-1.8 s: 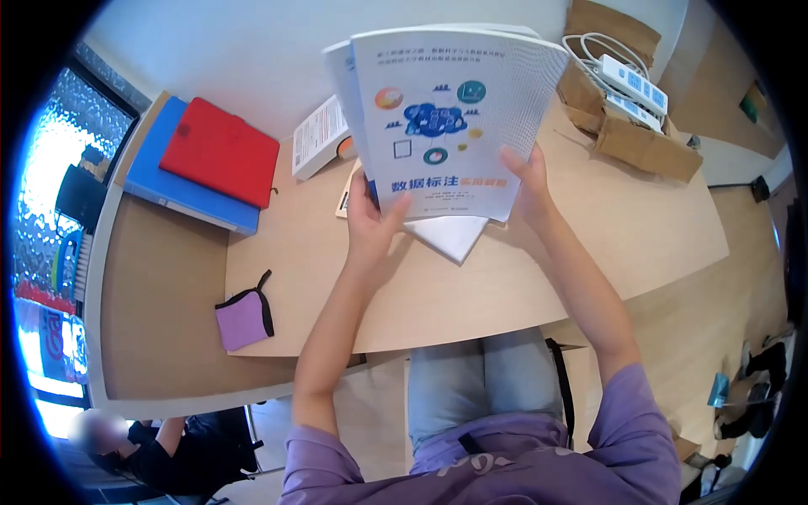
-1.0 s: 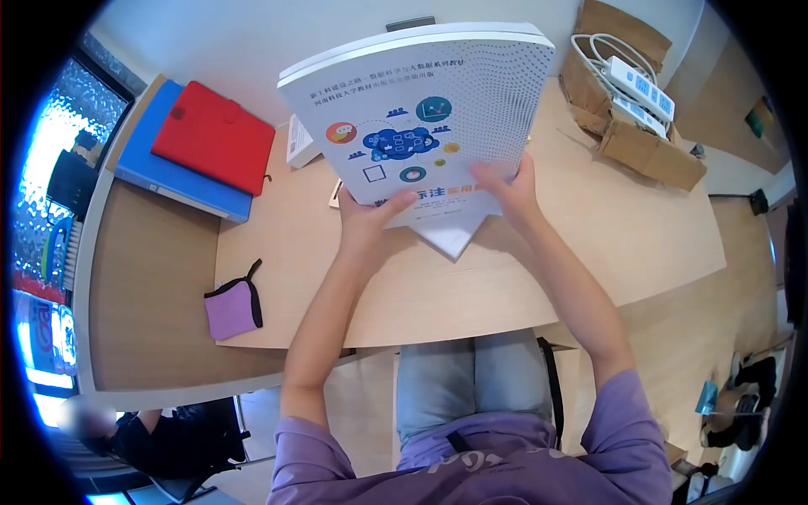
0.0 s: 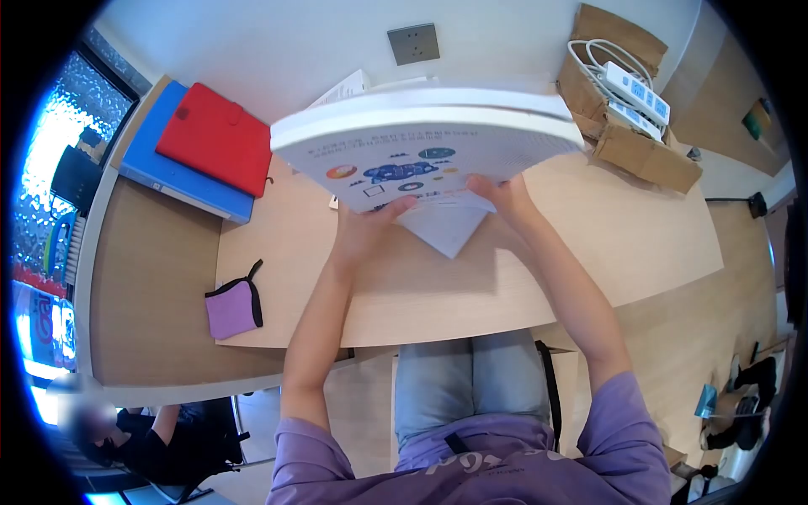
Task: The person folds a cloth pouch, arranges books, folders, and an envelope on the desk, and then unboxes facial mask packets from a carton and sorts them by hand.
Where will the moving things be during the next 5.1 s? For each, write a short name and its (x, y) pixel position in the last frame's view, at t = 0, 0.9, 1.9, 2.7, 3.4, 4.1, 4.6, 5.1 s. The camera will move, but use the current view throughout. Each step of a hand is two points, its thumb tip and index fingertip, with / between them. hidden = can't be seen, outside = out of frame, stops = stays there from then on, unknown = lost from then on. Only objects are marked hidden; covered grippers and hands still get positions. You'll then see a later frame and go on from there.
stack of white textbooks: (423, 146) (397, 133) (213, 169) (226, 126) (209, 131) (221, 130) stops
white notebook: (446, 226) (446, 226) (446, 226) (446, 226) (446, 226) (446, 226) (446, 226) (422, 210)
left hand: (414, 200)/(401, 172) (407, 198)/(394, 169) (257, 187)/(255, 200) (254, 148)/(253, 166) (268, 145)/(250, 126) (234, 155)/(237, 138) (216, 157)/(219, 134) (446, 271)/(456, 187)
right hand: (461, 181)/(464, 151) (444, 179)/(448, 163) (470, 154)/(442, 171) (464, 161)/(441, 187) unknown

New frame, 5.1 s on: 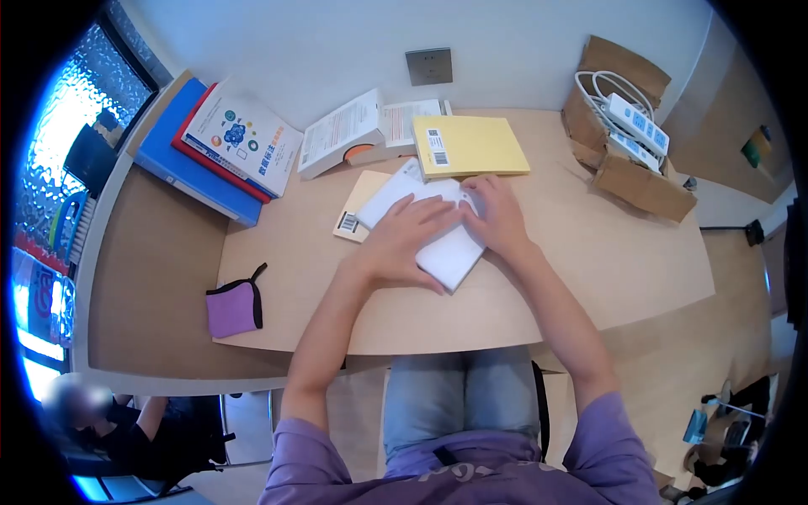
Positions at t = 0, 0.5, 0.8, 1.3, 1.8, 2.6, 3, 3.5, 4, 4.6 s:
white notebook: (429, 227) (437, 219) (380, 169) (322, 157) (336, 164) (355, 148) (451, 209) (433, 189) (330, 103) (359, 124)
beige book with red lettering: (357, 206) (357, 206) (357, 206) (400, 228) (406, 218) (406, 213) (428, 244) (422, 224) (353, 170) (373, 175)
left hand: (446, 287)/(461, 208) (425, 237)/(423, 197) (368, 186)/(360, 175) (307, 171)/(301, 165) (322, 178)/(327, 172) (348, 178)/(349, 173) (422, 243)/(427, 208) (387, 221)/(396, 195) (335, 179)/(319, 175) (356, 185)/(339, 179)
right hand: (466, 199)/(470, 189) (487, 176)/(475, 188) (466, 194)/(469, 185) (427, 275)/(416, 229) (439, 258)/(430, 231) (422, 245)/(432, 232) (431, 246)/(433, 216) (472, 218)/(460, 205) (482, 189)/(483, 156) (476, 190)/(488, 169)

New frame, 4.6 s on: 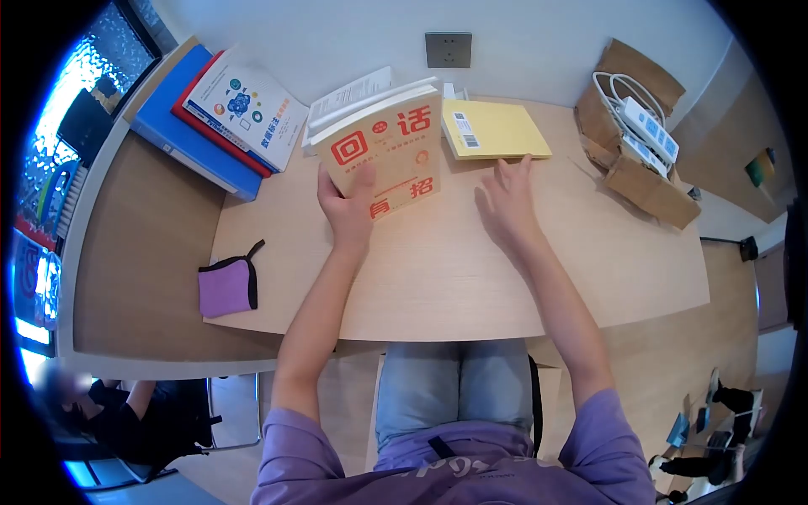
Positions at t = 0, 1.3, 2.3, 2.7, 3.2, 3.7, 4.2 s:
white notebook: (374, 100) (363, 97) (406, 109) (449, 145) (449, 153) (425, 117) (433, 129)
beige book with red lettering: (385, 154) (381, 148) (376, 159) (448, 163) (445, 171) (435, 138) (439, 151)
yellow book: (494, 130) (503, 154) (439, 168) (452, 187) (451, 194) (430, 182) (436, 190)
left hand: (371, 161)/(351, 155) (371, 159)/(361, 155) (404, 189)/(396, 165) (432, 212)/(416, 172) (430, 211)/(416, 174) (422, 189)/(411, 167) (423, 196)/(409, 170)
right hand: (489, 178)/(502, 157) (504, 175)/(529, 158) (462, 179)/(476, 144) (460, 193)/(509, 136) (491, 192)/(517, 164) (488, 213)/(502, 177) (511, 185)/(491, 176)

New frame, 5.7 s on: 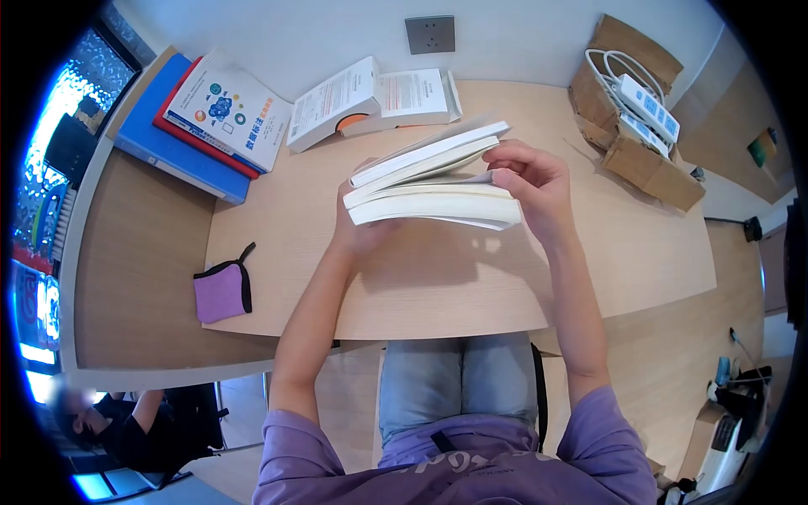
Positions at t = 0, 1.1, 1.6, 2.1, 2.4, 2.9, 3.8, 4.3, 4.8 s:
white notebook: (429, 149) (434, 156) (420, 135) (423, 142) (442, 172) (438, 165) (441, 163) (398, 105) (380, 111)
beige book with red lettering: (427, 168) (432, 175) (425, 156) (429, 164) (443, 196) (437, 188) (437, 185) (402, 118) (385, 122)
yellow book: (433, 207) (437, 212) (426, 196) (430, 198) (445, 236) (442, 220) (440, 211) (411, 183) (400, 191)
left hand: (414, 212)/(403, 175) (410, 213)/(405, 178) (400, 196)/(385, 170) (409, 208)/(394, 178) (413, 201)/(409, 179) (417, 202)/(408, 174) (413, 209)/(400, 176) (396, 200)/(352, 151) (395, 208)/(383, 181)
right hand: (496, 174)/(489, 160) (500, 174)/(498, 168) (510, 185)/(496, 189) (506, 171)/(501, 172) (501, 174)/(498, 157) (493, 171)/(489, 152) (522, 158)/(507, 143) (436, 213)/(443, 154) (430, 209)/(444, 155)

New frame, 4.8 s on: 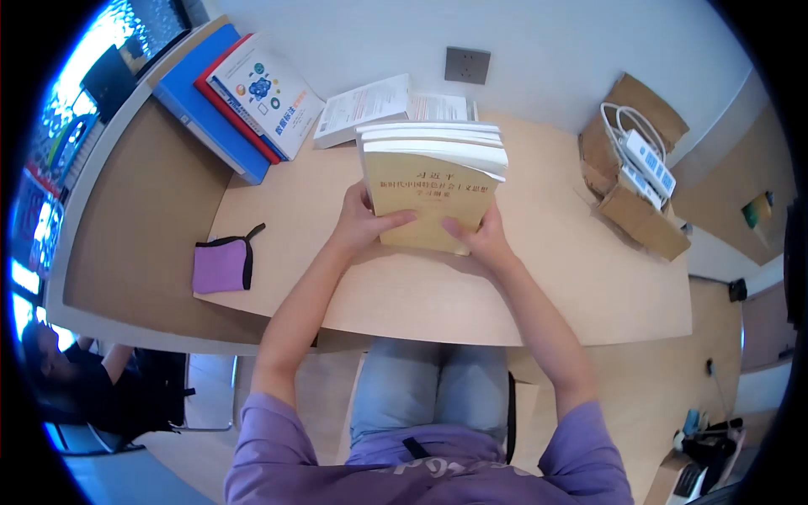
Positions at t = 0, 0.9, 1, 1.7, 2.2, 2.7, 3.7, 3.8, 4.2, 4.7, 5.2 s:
white notebook: (427, 126) (256, 95) (262, 91) (275, 110) stops
beige book with red lettering: (429, 136) (268, 94) (274, 91) (285, 107) stops
yellow book: (429, 197) (302, 88) (305, 86) (309, 93) stops
white carton with orange print: (362, 107) (362, 107) (362, 107) (374, 105) (332, 133) (433, 181) (462, 171) (461, 171) (462, 173) (474, 184) (467, 188)
left hand: (411, 215)/(403, 189) (306, 97)/(283, 116) (310, 98)/(286, 114) (365, 139)/(355, 107) (361, 173)/(347, 159) (410, 159)/(398, 138) (428, 159)/(422, 151) (428, 159)/(421, 152) (426, 160)/(421, 154) (437, 168)/(434, 164) (427, 162)/(425, 164)
right hand: (441, 222)/(461, 177) (450, 216)/(442, 186) (453, 209)/(441, 185) (461, 202)/(441, 195) (464, 194)/(449, 183) (490, 183)/(495, 165) (526, 169)/(517, 166) (527, 168)/(517, 165) (525, 171)/(518, 170) (549, 176)/(535, 186) (550, 175)/(529, 193)

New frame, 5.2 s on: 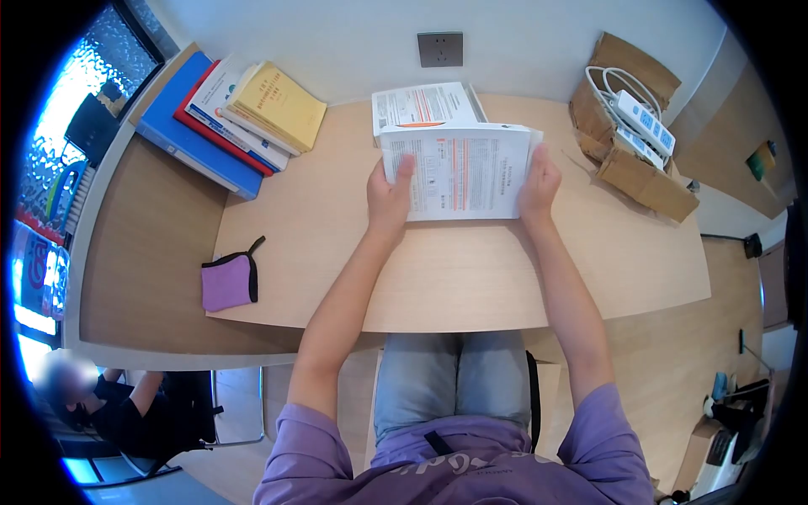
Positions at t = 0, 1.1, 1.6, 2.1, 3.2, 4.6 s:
white carton with orange print: (458, 172) (423, 154) (448, 158) (453, 163) (443, 163) (375, 36)
left hand: (409, 153)/(410, 155) (365, 142)/(378, 147) (410, 170)/(385, 157) (400, 158)/(393, 161) (401, 170)/(376, 149) (332, 46)/(289, 5)
right hand: (539, 147)/(521, 169) (495, 158)/(487, 148) (489, 172)/(487, 150) (494, 178)/(497, 158) (494, 163)/(481, 161) (549, 149)/(532, 138)

